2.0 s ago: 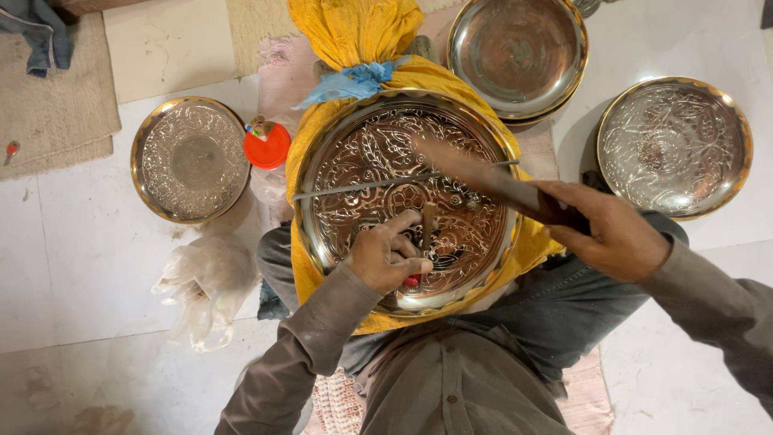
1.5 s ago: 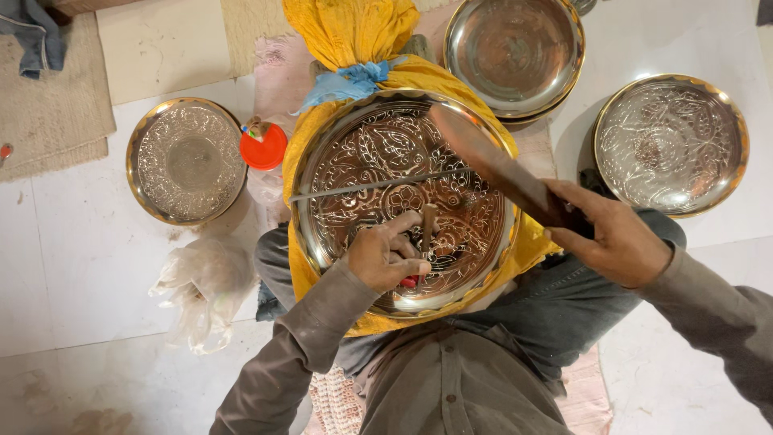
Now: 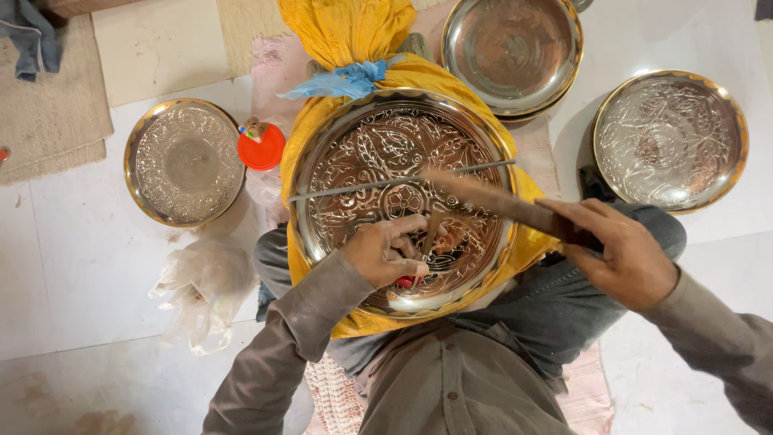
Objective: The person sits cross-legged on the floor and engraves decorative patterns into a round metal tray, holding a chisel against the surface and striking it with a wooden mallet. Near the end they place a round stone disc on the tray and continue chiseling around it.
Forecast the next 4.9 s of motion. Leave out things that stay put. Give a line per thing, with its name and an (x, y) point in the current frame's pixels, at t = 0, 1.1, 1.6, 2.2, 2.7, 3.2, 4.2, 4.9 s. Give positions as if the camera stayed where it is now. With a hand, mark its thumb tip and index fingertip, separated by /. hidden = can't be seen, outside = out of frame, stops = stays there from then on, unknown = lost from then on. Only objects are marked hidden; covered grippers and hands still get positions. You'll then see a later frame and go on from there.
wooden mallet stick: (507, 205) (523, 194) (498, 220) (523, 188) (530, 186) (546, 175) (516, 212) (504, 229)
left hand: (424, 274)/(435, 224) (424, 275)/(434, 232) (423, 276)/(433, 235) (419, 275)/(436, 240) (420, 275)/(431, 232) (419, 278)/(434, 235) (421, 281)/(428, 235) (424, 279)/(438, 236)
right hand: (566, 254)/(549, 203) (558, 258)/(556, 207) (554, 262)/(537, 211) (553, 259)/(548, 213) (553, 263)/(547, 216) (559, 257)/(558, 202) (548, 270)/(549, 221) (561, 272)/(550, 225)

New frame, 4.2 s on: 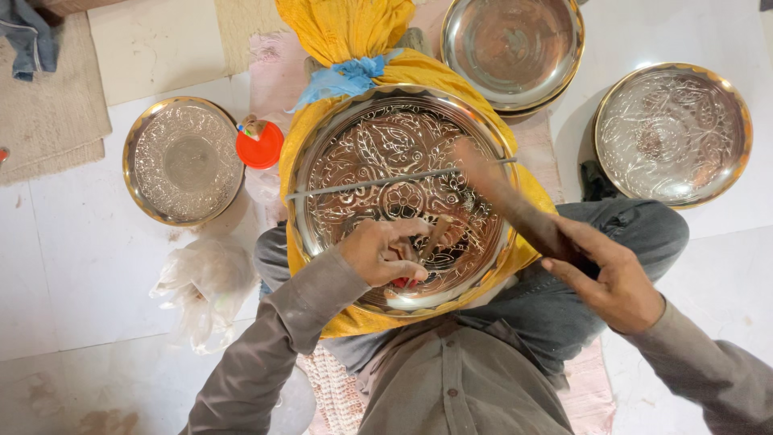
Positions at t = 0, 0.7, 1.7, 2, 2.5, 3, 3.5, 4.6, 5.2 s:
wooden mallet stick: (517, 208) (505, 225) (494, 178) (505, 169) (505, 193) (494, 215) (502, 218) (505, 228) (538, 200)
small chisel: (432, 242) (434, 242) (407, 231) (410, 231) (412, 231) (416, 235) (418, 235) (423, 239) (423, 243)
left hand: (422, 278)/(429, 232) (424, 277)/(439, 233) (410, 266)/(406, 223) (409, 267)/(406, 221) (410, 266)/(410, 220) (413, 269)/(418, 225) (411, 273)/(417, 219) (411, 274)/(425, 223) (409, 274)/(429, 230)
right hand: (549, 266)/(551, 217) (563, 268)/(551, 221) (541, 243)/(530, 190) (545, 242)/(534, 184) (550, 251)/(539, 198) (561, 254)/(542, 206) (561, 260)/(547, 214) (560, 273)/(547, 228) (556, 277)/(556, 221)

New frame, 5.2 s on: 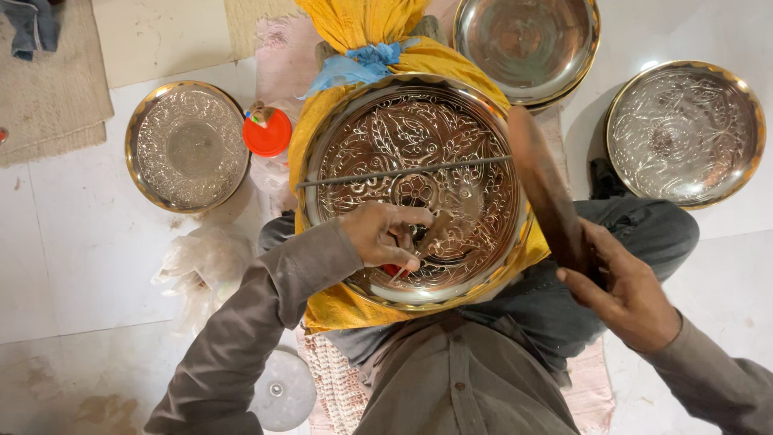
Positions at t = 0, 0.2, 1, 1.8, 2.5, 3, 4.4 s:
wooden mallet stick: (547, 197) (544, 205) (518, 236) (556, 226) (569, 197) (555, 193) (535, 183)
small chisel: (429, 237) (432, 238) (433, 241) (429, 245) (403, 201) (384, 192) (449, 182)
left hand: (414, 268)/(435, 224) (413, 270)/(437, 226) (413, 271)/(439, 232) (410, 272)/(438, 234) (410, 231)/(408, 189) (400, 226)/(390, 185) (441, 211)/(453, 163)
right hand: (562, 275)/(564, 218) (566, 278)/(567, 223) (567, 285)/(561, 238) (568, 289)/(580, 232) (581, 260)/(597, 221) (555, 255)/(571, 218) (557, 241)/(569, 189)

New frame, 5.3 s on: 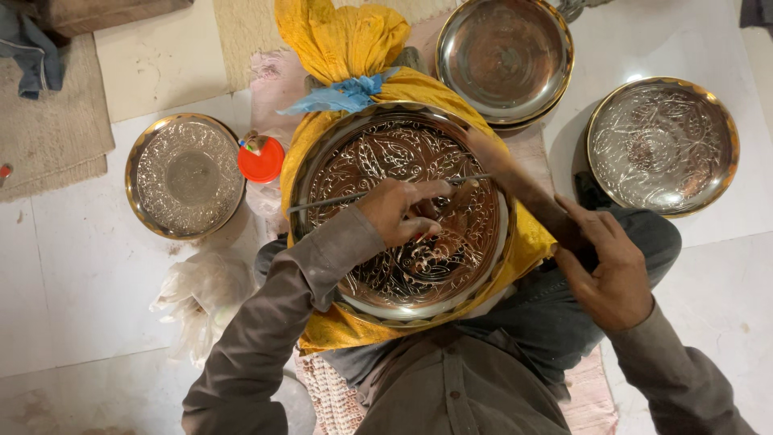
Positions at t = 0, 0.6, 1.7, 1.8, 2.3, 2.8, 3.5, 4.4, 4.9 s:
wooden mallet stick: (523, 187) (567, 168) (518, 195) (547, 174) (565, 160) (518, 192) (566, 149) (538, 171) (556, 150)
right hand: (558, 253)/(564, 200) (564, 245)/(580, 185) (560, 243)/(556, 194) (554, 243)/(573, 185) (561, 236)/(588, 179) (564, 245)/(555, 193) (567, 232)/(587, 175) (565, 228)/(573, 172) (560, 224)/(585, 166)

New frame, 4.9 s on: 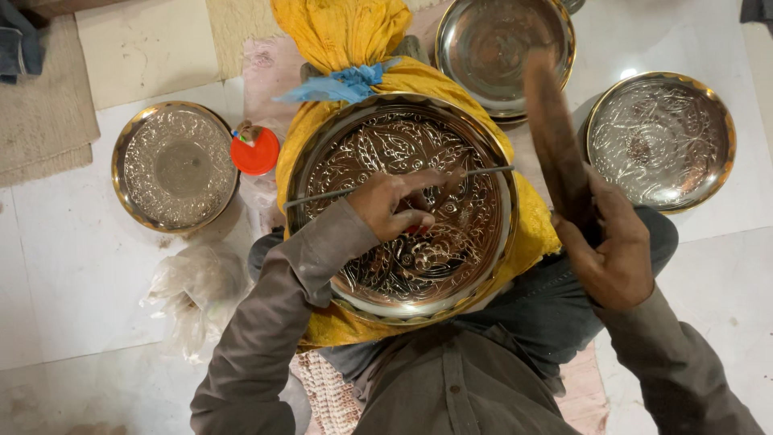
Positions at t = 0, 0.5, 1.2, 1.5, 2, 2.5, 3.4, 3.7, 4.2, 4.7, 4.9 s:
wooden mallet stick: (557, 145) (536, 169) (544, 171) (538, 173) (571, 164) (530, 135) (517, 135) (548, 138) (494, 171) (501, 172) (505, 166)
small chisel: (448, 191) (445, 192) (446, 193) (424, 155) (350, 138) (249, 142) (303, 175) (335, 208) (341, 201) (393, 190) (424, 185)
left hand: (432, 223)/(451, 176) (432, 222)/(451, 174) (431, 224)/(451, 177) (429, 195)/(433, 148) (373, 175)/(355, 129) (292, 180)/(294, 181) (307, 195)/(306, 197) (347, 226)/(340, 215) (365, 224)/(349, 198) (415, 219)/(404, 194) (434, 217)/(429, 187)
right hand: (560, 219)/(586, 162) (552, 225)/(557, 173) (549, 222)/(567, 173) (559, 236)/(573, 184) (560, 229)/(578, 192) (513, 189)/(516, 158) (510, 187)/(526, 154) (535, 196)/(548, 177) (525, 225)/(528, 165) (538, 219)/(546, 166) (546, 216)/(553, 167)

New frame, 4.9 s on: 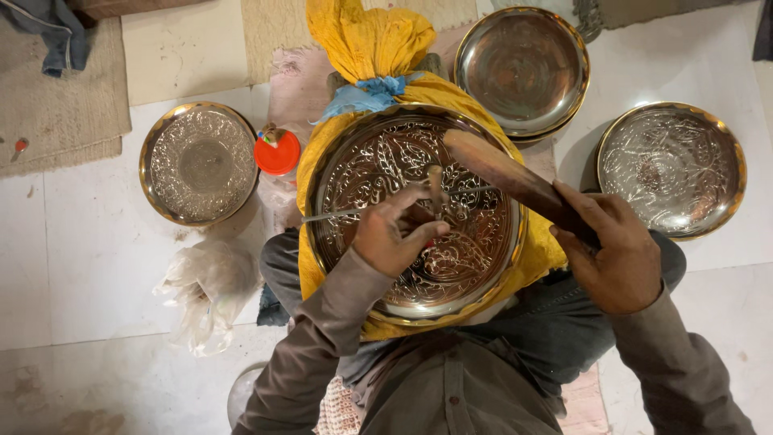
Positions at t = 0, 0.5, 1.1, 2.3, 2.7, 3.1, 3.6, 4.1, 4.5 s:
wooden mallet stick: (517, 182) (523, 178) (527, 127) (505, 157) (509, 132) (521, 119) (500, 156) (505, 143) (501, 156)
small chisel: (436, 196) (451, 193) stops
left hand: (444, 227)/(441, 198) (456, 222)/(455, 186) (454, 219)/(453, 177) (449, 222)/(448, 182) (449, 222)/(447, 181) (451, 221)/(450, 179) (446, 223)/(446, 182) (450, 222)/(447, 181) (450, 222)/(441, 178)
right hand: (555, 233)/(563, 185) (570, 230)/(568, 178) (572, 185)/(565, 122) (580, 185)/(546, 142) (576, 185)/(548, 140) (578, 178)/(570, 117) (577, 185)/(550, 146) (580, 180)/(560, 130) (578, 185)/(551, 144)

